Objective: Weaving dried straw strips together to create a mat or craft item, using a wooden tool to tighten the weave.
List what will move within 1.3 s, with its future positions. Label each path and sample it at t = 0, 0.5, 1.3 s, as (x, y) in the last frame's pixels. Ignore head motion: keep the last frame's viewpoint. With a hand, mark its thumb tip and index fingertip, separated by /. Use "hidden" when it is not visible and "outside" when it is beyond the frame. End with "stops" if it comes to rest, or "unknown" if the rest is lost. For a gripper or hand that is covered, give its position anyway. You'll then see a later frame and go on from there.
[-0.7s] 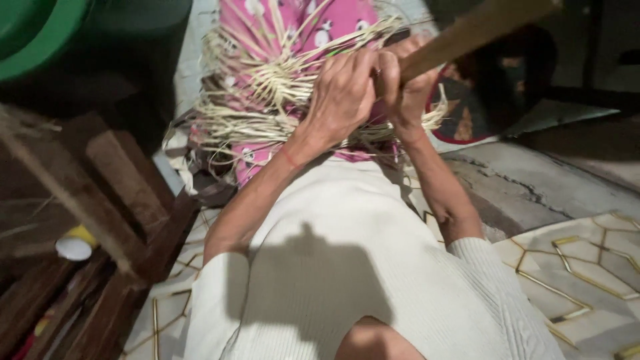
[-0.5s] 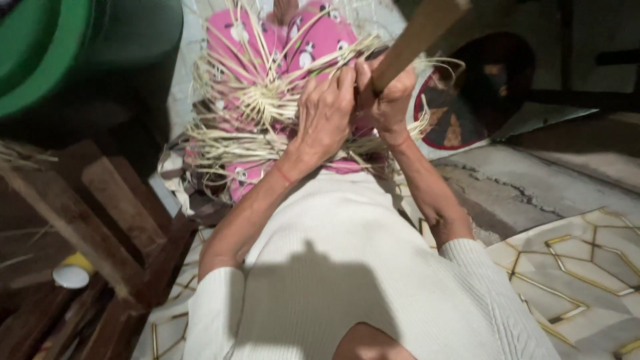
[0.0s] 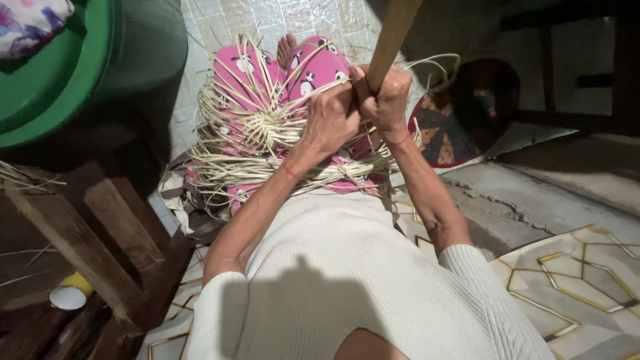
wooden stick: (392, 38) (414, 17) (373, 39)
single dried straw strip: (420, 62) (413, 47) (402, 21)
left hand: (358, 101)/(354, 107) (352, 120)/(346, 135) (354, 103)/(353, 100)
right hand: (352, 69)/(361, 88) outside/(408, 24) (348, 74)/(357, 96)

